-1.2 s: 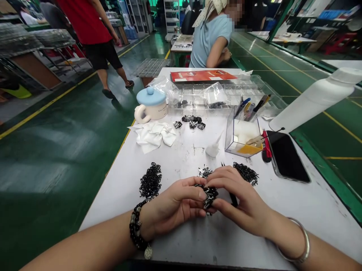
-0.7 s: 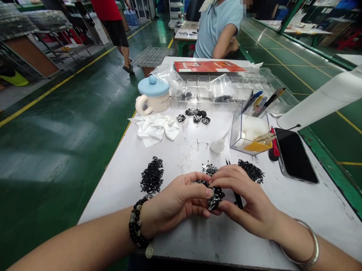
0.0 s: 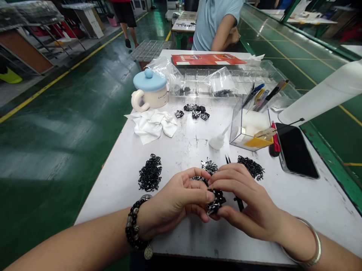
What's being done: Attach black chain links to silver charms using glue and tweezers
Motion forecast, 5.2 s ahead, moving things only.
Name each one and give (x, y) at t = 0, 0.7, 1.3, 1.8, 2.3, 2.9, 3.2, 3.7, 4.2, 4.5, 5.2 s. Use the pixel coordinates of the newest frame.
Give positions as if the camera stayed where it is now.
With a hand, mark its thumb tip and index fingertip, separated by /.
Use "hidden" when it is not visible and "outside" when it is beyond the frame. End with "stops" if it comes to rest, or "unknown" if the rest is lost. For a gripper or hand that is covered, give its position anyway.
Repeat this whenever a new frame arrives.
black and silver charm: (215, 201) (216, 201) (216, 200) (216, 201) (215, 202) (228, 246) (226, 244) (222, 237) (222, 204) (221, 201) (221, 207)
small black chain link: hidden hidden hidden hidden hidden hidden hidden (166, 154) (244, 179) (227, 191) (222, 198)
left hand: (217, 197)/(211, 179) (215, 194)/(216, 180) (218, 196)/(214, 177) (219, 196)/(216, 177) (219, 200)/(214, 179) outside/(237, 237) outside/(241, 234) (224, 250)/(229, 222) (225, 211)/(229, 194) (223, 204)/(222, 191) (223, 216)/(220, 196)
right hand: (217, 214)/(212, 191) (218, 211)/(212, 190) (217, 211)/(212, 192) (216, 213)/(212, 190) (219, 213)/(214, 192) (178, 172)/(172, 173) (157, 163)/(156, 166) (171, 158)/(173, 158) (246, 180)/(250, 177) (231, 192)/(233, 193) (225, 201)/(226, 199)

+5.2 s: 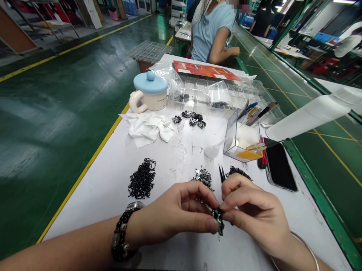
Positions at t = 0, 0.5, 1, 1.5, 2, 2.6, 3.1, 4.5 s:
black and silver charm: (218, 220) (219, 229) (220, 232) (220, 235) (220, 238) (220, 243) (223, 245) (213, 206)
small black chain link: (219, 210) (220, 220) (220, 223) hidden hidden hidden hidden hidden
left hand: (220, 230)/(217, 209) (218, 240)/(217, 216) (219, 248)/(215, 216) (218, 253)/(214, 221) (219, 260)/(215, 225) (219, 266)/(211, 233) (222, 256)/(221, 228) (212, 205)/(212, 198)
right hand: (222, 213)/(224, 212) (224, 221)/(222, 222) (223, 230)/(224, 223) (223, 233)/(224, 227) (223, 240)/(224, 230) (224, 249)/(214, 236) (233, 247)/(215, 228) (254, 196)/(247, 190)

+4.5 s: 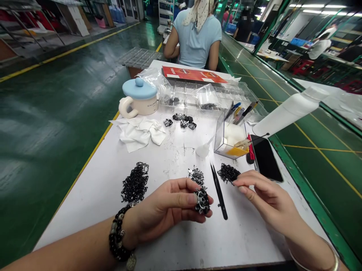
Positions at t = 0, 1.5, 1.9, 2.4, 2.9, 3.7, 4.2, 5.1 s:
black and silver charm: (202, 201) (199, 193) (200, 193) (201, 195) (201, 196) (200, 195) (201, 196) (204, 204)
small black chain link: (234, 184) (205, 192) (205, 195) (207, 199) (207, 200) (205, 201) hidden hidden
left hand: (201, 200)/(202, 194) (200, 191)/(197, 186) (200, 191)/(196, 186) (201, 193)/(197, 188) (201, 193)/(196, 187) (200, 192)/(195, 187) (199, 190)/(200, 184) (191, 205)/(215, 197)
right hand: (242, 189)/(236, 184) (208, 198)/(208, 197) (211, 198)/(210, 200) (215, 196)/(212, 199) (213, 200)/(209, 204) (217, 201)/(209, 201) (206, 207)/(201, 183) (205, 210)/(201, 197)

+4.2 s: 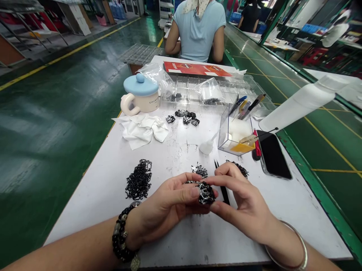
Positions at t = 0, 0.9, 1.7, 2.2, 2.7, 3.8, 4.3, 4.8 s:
black and silver charm: (205, 193) (208, 202) (204, 203) (201, 201) (202, 199) (198, 193) stops
small white glue bottle: (206, 147) (206, 147) (206, 147) (206, 147) (206, 147) (246, 145) (252, 173) (252, 173)
left hand: (203, 188)/(204, 181) (194, 202)/(219, 195) (194, 204)/(207, 204) (209, 210)/(199, 199) (203, 204)/(195, 194) (196, 195)/(190, 187) stops
right hand: (210, 205)/(205, 181) (209, 207)/(205, 195) (206, 203)/(202, 198) (205, 196)/(207, 204) (206, 183)/(207, 187) (254, 137)/(254, 152) (252, 171)/(253, 176) (249, 171)/(250, 176)

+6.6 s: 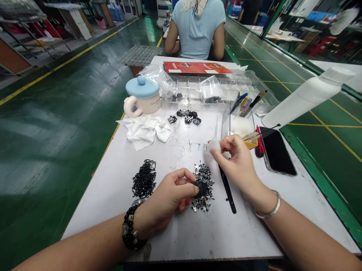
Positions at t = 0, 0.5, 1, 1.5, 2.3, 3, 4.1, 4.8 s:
thin dark stick tool: (264, 132) (264, 131) (256, 150) (232, 162) (229, 173) (234, 174) hidden (224, 172)
right hand: (214, 149)/(223, 147) (272, 129)/(285, 119) (280, 149)/(303, 132) (246, 157)/(260, 146) (241, 167)/(256, 160) (253, 165)/(272, 160) unknown

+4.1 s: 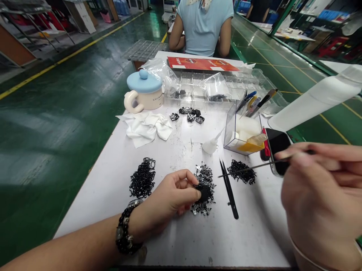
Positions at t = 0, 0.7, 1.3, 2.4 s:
thin dark stick tool: hidden (231, 178) (231, 177) (240, 184)

